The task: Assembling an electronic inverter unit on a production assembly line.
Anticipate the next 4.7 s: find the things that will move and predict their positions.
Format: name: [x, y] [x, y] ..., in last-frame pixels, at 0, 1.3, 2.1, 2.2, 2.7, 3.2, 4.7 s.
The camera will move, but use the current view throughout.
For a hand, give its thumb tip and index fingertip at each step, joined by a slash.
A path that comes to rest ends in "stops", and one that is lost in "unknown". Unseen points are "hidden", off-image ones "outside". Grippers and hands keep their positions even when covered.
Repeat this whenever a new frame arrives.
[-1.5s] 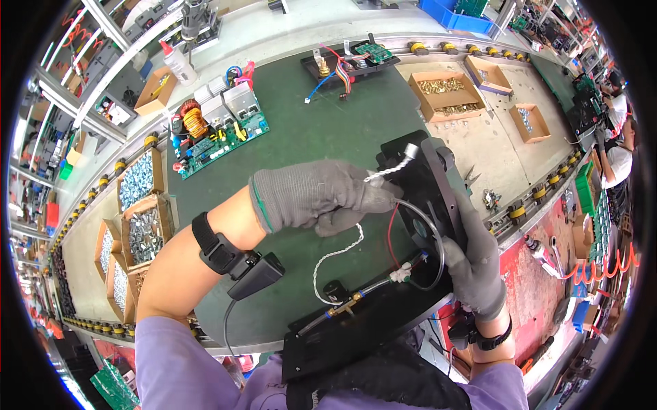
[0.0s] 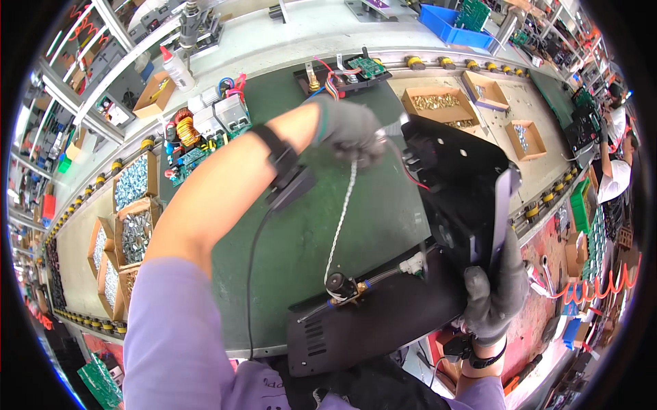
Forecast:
black metal chassis with fan: [436, 261] [398, 167] [387, 149] [387, 158] stops
green inverter circuit board: [205, 133] [193, 142] [195, 308] [187, 317] [199, 317] [194, 318] [191, 317]
left hand: [377, 156]/[369, 163] [232, 129]/[218, 106] [220, 305]/[204, 276] [230, 294]/[210, 265] [219, 258]/[210, 252] [222, 267]/[215, 253] [204, 275]/[202, 265]
right hand: [471, 267]/[502, 219] [323, 221]/[317, 184] [307, 235]/[302, 216] [272, 298]/[258, 282] [233, 276]/[237, 266] [250, 277]/[254, 274] [251, 288]/[250, 280]

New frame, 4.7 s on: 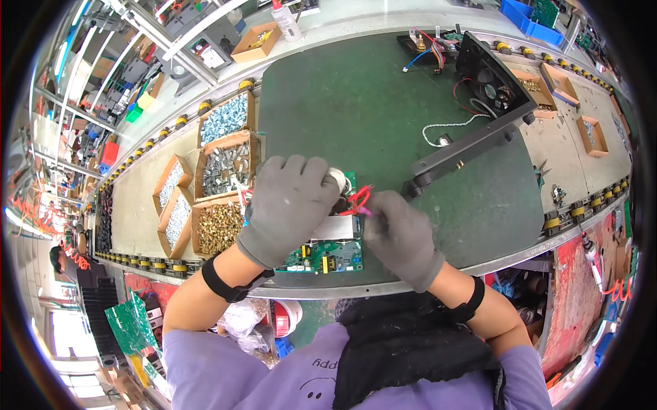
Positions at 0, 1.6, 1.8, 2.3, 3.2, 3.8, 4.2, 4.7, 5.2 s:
green inverter circuit board: [312, 228] [295, 235] [291, 239] [287, 245] [295, 159] [329, 152] stops
red pneumatic screwdriver: [592, 258] [592, 258] [592, 258] [592, 258] [592, 258] [594, 266] [587, 263] [565, 253] [467, 217]
left hand: [322, 195]/[324, 182] [269, 234]/[265, 200] [318, 250]/[309, 210] [296, 242]/[297, 193] [266, 137]/[264, 135] [294, 120]/[295, 110] [240, 137]/[238, 135] [292, 238]/[293, 233] [288, 233]/[299, 227]
right hand: [370, 214]/[376, 202] [337, 199]/[336, 176] [311, 189]/[317, 191] [397, 53]/outside [379, 210]/[378, 176] [589, 263]/[598, 258] [592, 268]/[599, 263] [601, 266]/[604, 265] [560, 264]/[514, 135]

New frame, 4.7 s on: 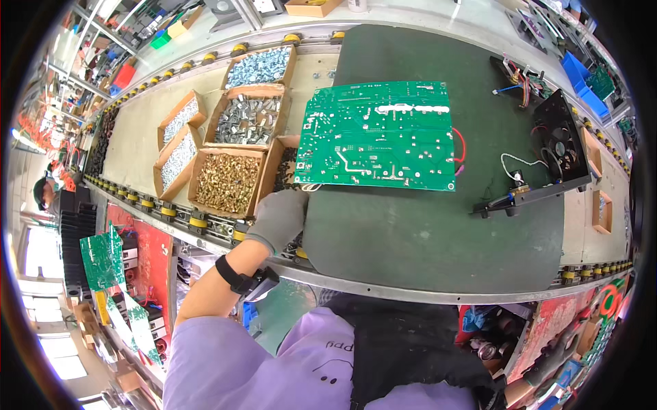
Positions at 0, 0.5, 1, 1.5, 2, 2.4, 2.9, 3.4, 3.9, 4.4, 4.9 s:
red pneumatic screwdriver: [559, 299] [552, 252] [459, 251] [434, 254] [487, 250] [509, 255] [516, 272] [489, 176] [329, 128] [276, 123] [263, 118]
small metal bracket: hidden hidden hidden hidden hidden hidden hidden [269, 166] [291, 188] [301, 185] [299, 185]
small black screw: hidden hidden [332, 216] [328, 212] [296, 182] [340, 180] [359, 188] [284, 177] [232, 188] hidden hidden
left hand: [298, 210]/[299, 205] [305, 208]/[317, 204] [308, 197]/[334, 216] [311, 193]/[341, 215] [268, 138]/[270, 141] [268, 107]/[266, 106] [271, 117]/[270, 110] [269, 169]/[272, 163] [310, 198]/[313, 175] [322, 189]/[316, 166] [322, 189]/[315, 163]
right hand: [571, 332]/[573, 332] [570, 325]/[577, 205] [349, 285]/[377, 205] [314, 283]/[340, 204] [408, 279]/[461, 207] [469, 288]/[518, 216] [486, 318]/[533, 254] [398, 205]/[407, 99] [253, 165]/[252, 110] [242, 165]/[226, 138] [235, 163]/[225, 127]

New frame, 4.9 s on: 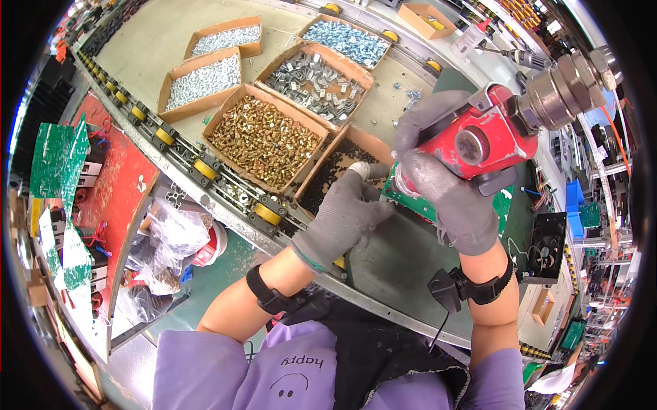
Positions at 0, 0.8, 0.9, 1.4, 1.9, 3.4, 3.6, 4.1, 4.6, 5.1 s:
red pneumatic screwdriver: [467, 146] [461, 144] [462, 144] [493, 169] [542, 270] [520, 290] [524, 291] [546, 301] [566, 316] [567, 277]
small black screw: hidden hidden hidden hidden hidden [386, 237] [391, 241] [481, 254] [528, 273] [527, 269]
left hand: [388, 206]/[382, 175] [389, 205]/[384, 172] [389, 204]/[384, 170] [349, 184]/[355, 163] [348, 189]/[349, 177] [382, 236]/[384, 230] [390, 240]/[391, 230] [329, 178]/[332, 167] [327, 178]/[328, 167] [326, 178]/[326, 166]
right hand: [407, 162]/[419, 115] [398, 157]/[412, 116] [398, 159]/[412, 115] [434, 175]/[452, 119] [524, 286]/[550, 226] [500, 319]/[529, 258] [506, 316]/[534, 259] [550, 328]/[575, 281] [571, 324]/[590, 287] [549, 262]/[568, 244]

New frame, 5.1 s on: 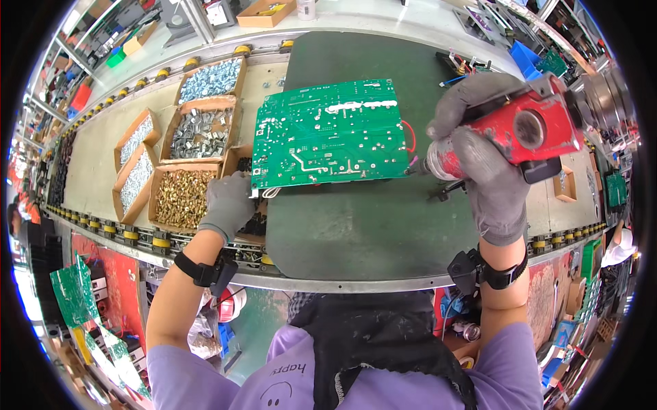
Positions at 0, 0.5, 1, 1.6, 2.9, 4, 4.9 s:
red pneumatic screwdriver: [498, 138] [488, 147] [491, 144] [490, 155] [484, 146] [516, 185] [481, 193]
small metal bracket: hidden hidden [230, 181] [394, 215] [407, 195] stops
small black screw: [410, 170] [402, 180] [413, 178] [416, 185] [407, 185] hidden hidden
left hand: [250, 198]/[246, 188] [253, 195]/[250, 191] [235, 193]/[236, 193] [379, 210]/[393, 211] [400, 201]/[407, 196] [374, 189]/[401, 147] [378, 191]/[409, 153]
right hand: [444, 140]/[459, 96] [455, 145]/[460, 101] [457, 144]/[455, 102] [446, 158]/[453, 105] [438, 155]/[438, 107] [490, 180]/[498, 142] [448, 174]/[474, 144]

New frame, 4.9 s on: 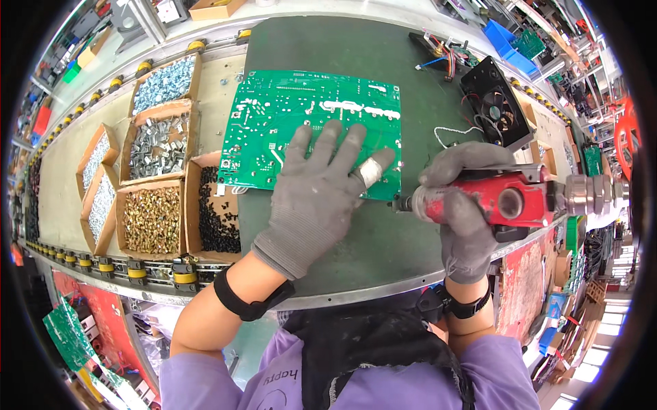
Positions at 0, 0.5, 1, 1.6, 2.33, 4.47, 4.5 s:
green inverter circuit board: [313, 133] [322, 133] [342, 216] [349, 219] [343, 216] [350, 117] [350, 117]
red pneumatic screwdriver: [483, 202] [510, 241] [528, 281] [546, 286] [533, 275] stops
small metal bracket: [221, 189] hidden hidden hidden [265, 300] hidden hidden
small metal bracket: [396, 204] [396, 204] [437, 268] [435, 263] [436, 267] [315, 208] [315, 208]
left hand: [359, 194]/[392, 150] [343, 146]/[354, 99] [347, 183]/[326, 125] [346, 187]/[326, 134] [350, 161]/[325, 159] [215, 207]/[218, 208] [214, 205]/[217, 207]
right hand: [445, 180]/[474, 146] [490, 240]/[505, 198] [522, 286]/[529, 249] [538, 266]/[564, 243] [525, 280]/[545, 269] [529, 295]/[527, 283] [527, 296]/[524, 285]

